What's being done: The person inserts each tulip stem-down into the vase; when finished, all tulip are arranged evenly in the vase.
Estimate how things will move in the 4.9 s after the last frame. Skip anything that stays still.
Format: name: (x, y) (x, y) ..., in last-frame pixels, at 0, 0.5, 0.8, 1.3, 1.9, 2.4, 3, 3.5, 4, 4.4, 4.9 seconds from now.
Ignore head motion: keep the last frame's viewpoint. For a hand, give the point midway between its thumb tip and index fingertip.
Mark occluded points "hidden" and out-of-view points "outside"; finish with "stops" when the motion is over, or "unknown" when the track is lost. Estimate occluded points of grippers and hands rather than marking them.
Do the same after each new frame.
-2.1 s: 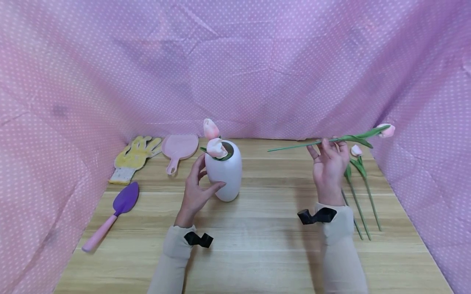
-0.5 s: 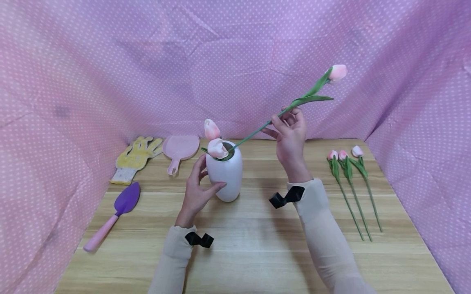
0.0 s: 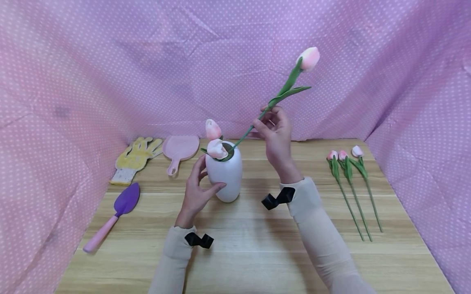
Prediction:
pink tulip with green stem: (275, 100) (254, 104) (237, 113) (221, 129) stops
right hand: (255, 115) (238, 121) (226, 129) (218, 144) (231, 135) (267, 125) (305, 138) (339, 151) (346, 171) (345, 184) (344, 190)

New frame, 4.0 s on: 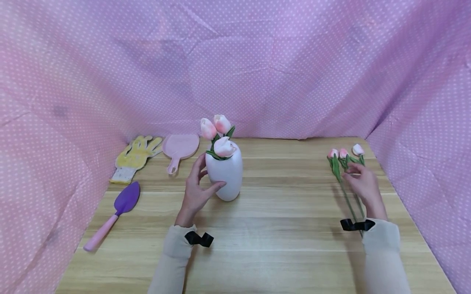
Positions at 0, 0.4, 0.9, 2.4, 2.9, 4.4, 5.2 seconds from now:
pink tulip with green stem: (344, 193) (344, 193) (343, 191) (343, 182) (342, 173) (347, 158) (354, 148)
right hand: (347, 169) (345, 183) (344, 189) (345, 184) (343, 176) (345, 156) (351, 147)

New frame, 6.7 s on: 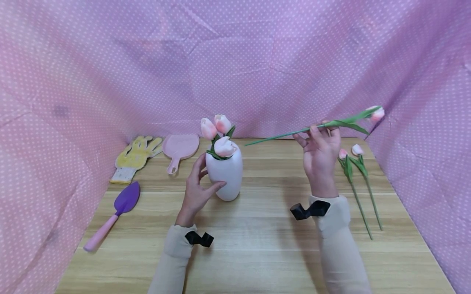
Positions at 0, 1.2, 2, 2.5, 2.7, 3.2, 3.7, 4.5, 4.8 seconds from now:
pink tulip with green stem: (326, 126) (284, 98) (281, 96) (276, 102) (275, 98) (292, 93) (268, 98) (253, 110) (237, 128)
right hand: (317, 122) (269, 105) (264, 105) (261, 108) (260, 106) (273, 101) (255, 105) (240, 121) (233, 134)

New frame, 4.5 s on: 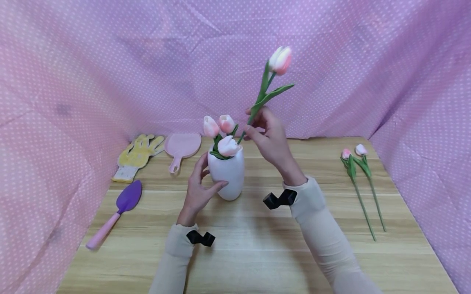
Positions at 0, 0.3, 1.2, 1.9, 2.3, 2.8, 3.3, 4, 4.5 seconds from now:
pink tulip with green stem: (256, 109) (240, 127) stops
right hand: (243, 120) (235, 133) (282, 142) (339, 158) (364, 166) (366, 179) (360, 186) stops

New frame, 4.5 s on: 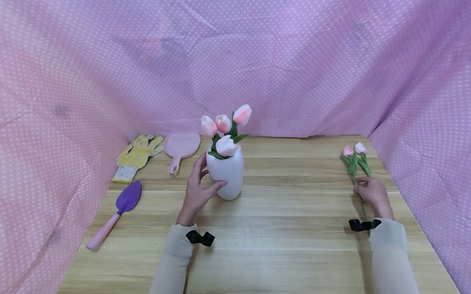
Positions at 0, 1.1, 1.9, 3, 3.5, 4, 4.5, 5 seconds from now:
pink tulip with green stem: (355, 183) (368, 160) (369, 142) (352, 112) (332, 104) (313, 103) (291, 102) (271, 112)
right hand: (359, 186) (366, 163) (360, 145) (334, 114) (312, 107) (294, 108) (269, 113) (255, 123)

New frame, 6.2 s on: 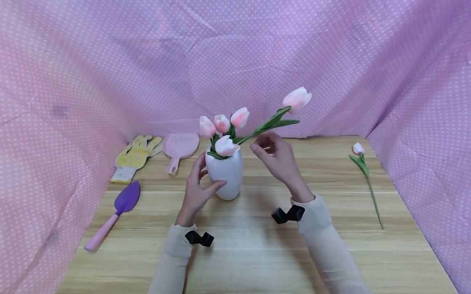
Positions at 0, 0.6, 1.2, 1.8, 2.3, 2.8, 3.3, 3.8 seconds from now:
pink tulip with green stem: (260, 131) (263, 128) (249, 130) (241, 131) stops
right hand: (252, 142) (268, 122) (250, 128) (243, 133) (267, 136) (307, 141) (344, 147) (368, 157)

